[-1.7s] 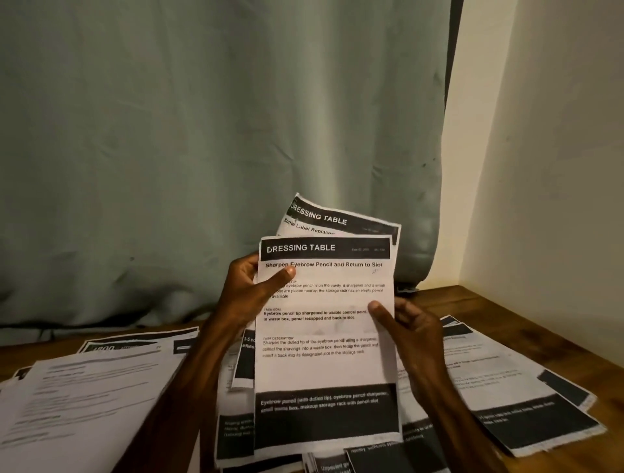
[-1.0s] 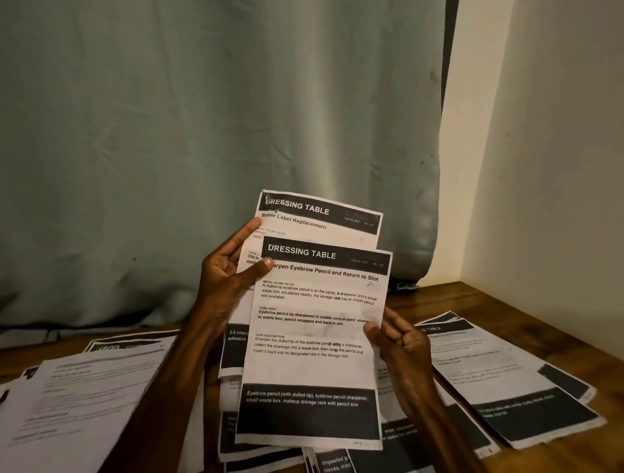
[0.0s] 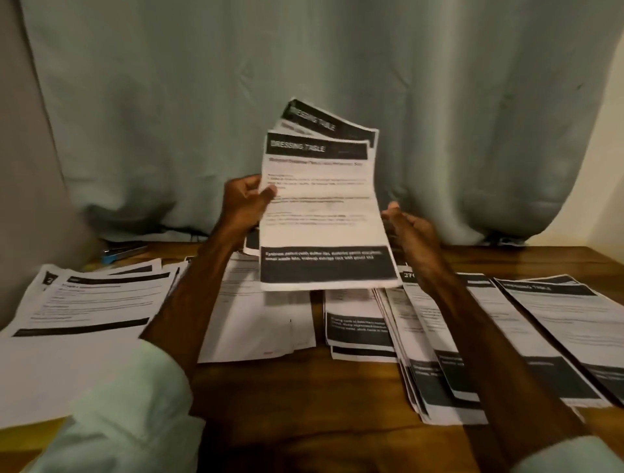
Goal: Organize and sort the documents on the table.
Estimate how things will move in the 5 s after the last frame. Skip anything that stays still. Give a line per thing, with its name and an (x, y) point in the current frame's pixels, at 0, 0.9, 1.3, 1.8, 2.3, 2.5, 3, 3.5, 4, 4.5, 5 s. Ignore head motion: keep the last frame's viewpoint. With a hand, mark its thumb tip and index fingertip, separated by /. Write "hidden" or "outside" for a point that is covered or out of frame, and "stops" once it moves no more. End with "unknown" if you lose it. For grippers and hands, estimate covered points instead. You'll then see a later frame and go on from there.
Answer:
Dressing Table sheets with eyebrow pencil page: (322, 205) (304, 251) (307, 253) (352, 284) (383, 315) (375, 316) (371, 319) stops
paper stack with page 3701: (473, 341) (475, 331) (480, 333) (492, 336) (493, 337) (491, 340) (547, 368) stops
Dressing Table lipstick sheet: (580, 332) (580, 332) (580, 332) (580, 332) (580, 332) (580, 332) (580, 332) (621, 339) (496, 319) (487, 325) (483, 323)
Kitchen sheet number 34: outside outside outside outside outside outside outside outside outside outside (610, 323)
left hand: (275, 191)/(273, 184) (266, 241)/(263, 232) (270, 241)/(267, 232) (311, 257)/(313, 248) (343, 288)/(344, 252) (353, 290)/(352, 256) (405, 301)/(419, 302) (519, 320)/(521, 319) (480, 294)/(480, 283) (466, 290)/(467, 282) (462, 288)/(465, 280)
right hand: (389, 208)/(377, 220) (373, 295)/(391, 289) (381, 300)/(386, 280) (434, 267)/(445, 251) (422, 275)/(432, 254) (411, 271)/(413, 269) (494, 292)/(502, 291) (564, 336)/(582, 333) (558, 309)/(541, 318) unknown

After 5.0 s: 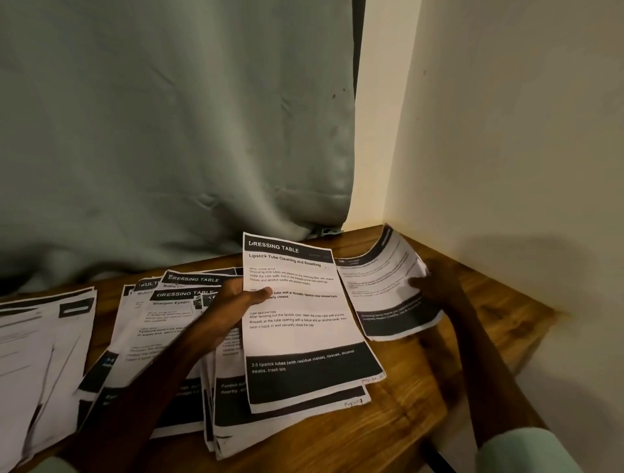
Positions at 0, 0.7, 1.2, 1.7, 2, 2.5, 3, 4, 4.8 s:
paper stack with page 3701: (234, 380) (234, 380) (234, 380) (234, 380) (234, 380) (234, 380) (234, 380) (234, 380) (257, 375)
Dressing Table lipstick sheet: (302, 317) (267, 294) (245, 273) (176, 226) (175, 222) (186, 232) (218, 248) (118, 241) (58, 302)
Kitchen sheet number 34: (388, 288) (356, 251) (358, 254) (331, 253) (321, 264) (283, 343) (253, 368) (253, 368) (258, 353)
left hand: (269, 293)/(272, 283) (233, 261)/(235, 254) (207, 252)/(213, 246) (132, 227)/(133, 219) (130, 229)/(131, 221) (137, 230)/(136, 225) (161, 229)/(168, 222) outside/(41, 265) outside
right hand: (404, 280)/(414, 273) (380, 266)/(383, 261) (373, 273)/(375, 261) (350, 268)/(357, 256) (342, 278)/(347, 265) (314, 326)/(332, 308) (252, 275)/(251, 264) (155, 274)/(159, 264) (191, 343)/(197, 301)

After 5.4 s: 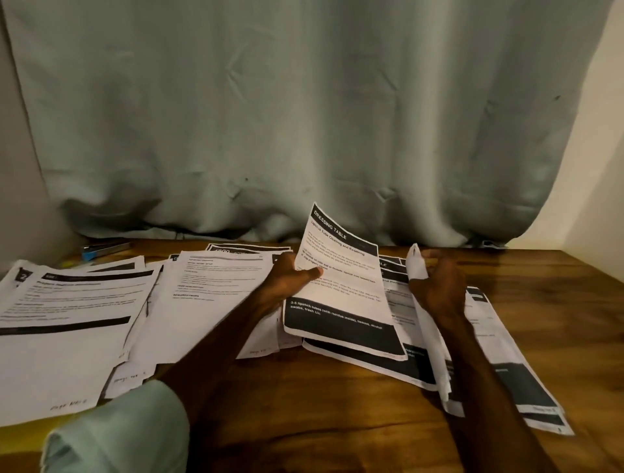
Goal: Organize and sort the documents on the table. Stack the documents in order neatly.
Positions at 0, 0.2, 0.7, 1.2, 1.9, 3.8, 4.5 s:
paper stack with page 3701: (463, 351) (468, 350) (470, 347) (475, 352) (357, 294) stops
Dressing Table lipstick sheet: (339, 288) (372, 320) (375, 310) (379, 314) (347, 309) stops
Kitchen sheet number 34: (473, 341) (477, 345) (483, 343) (484, 345) (457, 342) hidden (424, 324)
paper stack with bedtime page: (63, 336) (63, 336) (63, 336) (63, 336) (63, 336) (96, 330) (50, 271)
left hand: (322, 268)/(317, 259) (346, 283)/(341, 268) (337, 288)/(325, 254) (356, 287)/(344, 259) (331, 265)/(336, 250) (50, 305)/(5, 294) (2, 245)/outside
right hand: (406, 279)/(427, 257) (402, 280)/(421, 258) (399, 287)/(417, 263) (391, 291)/(406, 264) (337, 289)/(337, 280) (165, 324)/(165, 316) (164, 321)/(162, 317)

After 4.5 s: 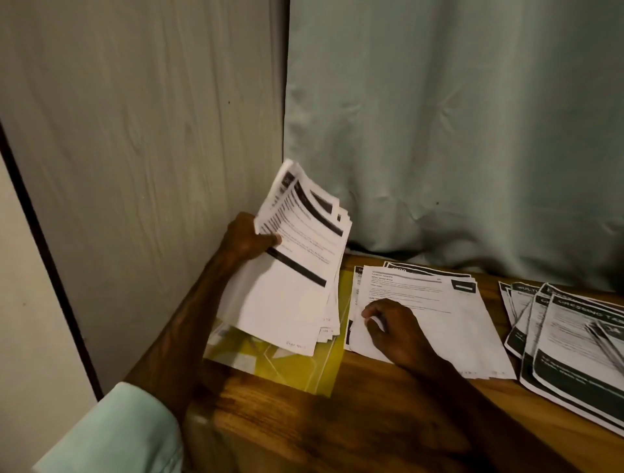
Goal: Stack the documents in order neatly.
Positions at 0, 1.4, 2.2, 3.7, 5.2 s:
paper stack with bedtime page: (291, 265) (457, 248) (468, 267) (492, 282) (538, 457)
left hand: (279, 242)/(267, 231) (407, 241)/(399, 232) (405, 222)/(400, 213) (435, 216)/(425, 207) (505, 315)/(495, 306)
right hand: (365, 321)/(363, 317) (478, 263)/(486, 253) (493, 247)/(501, 232) (522, 200)/(522, 192) (503, 336)/(497, 324)

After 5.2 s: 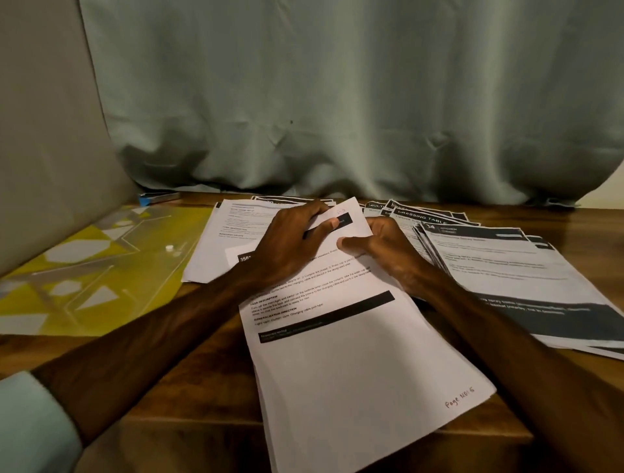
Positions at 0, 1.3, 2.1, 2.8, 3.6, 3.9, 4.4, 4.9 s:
paper stack with bedtime page: (336, 327) (338, 340) (336, 337) (334, 328) (335, 327) (333, 319) (351, 324) (351, 323)
left hand: (338, 217)/(333, 212) (332, 232)/(324, 228) (332, 234)/(330, 228) (324, 226)/(325, 221) (324, 223)/(315, 222) (316, 214)/(318, 216) (329, 243)/(336, 238) (333, 247)/(333, 234)
right hand: (340, 239)/(337, 230) (337, 239)/(340, 229) (336, 240)/(336, 227) (347, 240)/(344, 230) (350, 230)/(342, 233) (353, 229)/(344, 231) (377, 216)/(371, 220) (369, 220)/(379, 216)

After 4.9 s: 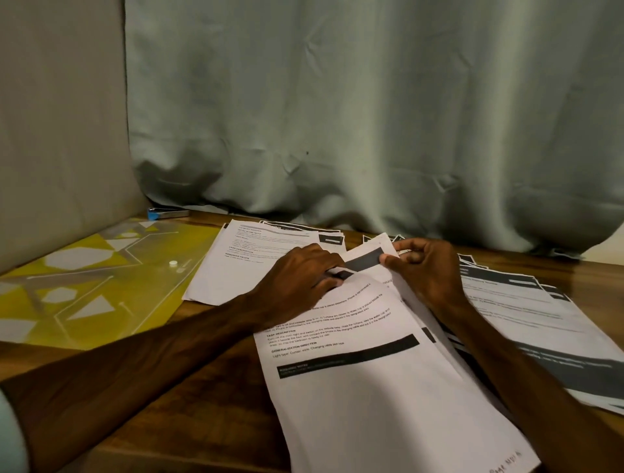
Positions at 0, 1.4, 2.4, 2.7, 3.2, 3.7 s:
paper stack with bedtime page: (356, 361) (351, 377) (353, 354) (354, 355) (349, 354) (350, 349)
left hand: (343, 278)/(343, 264) (344, 302)/(350, 290) (330, 267)/(327, 252) (329, 268)/(329, 253) (321, 266)/(329, 253) (324, 265)/(326, 245)
right hand: (381, 253)/(391, 250) (379, 282)/(396, 282) (387, 274)/(391, 272) (378, 278)/(383, 283) (380, 269)/(378, 268) (383, 289)/(380, 276)

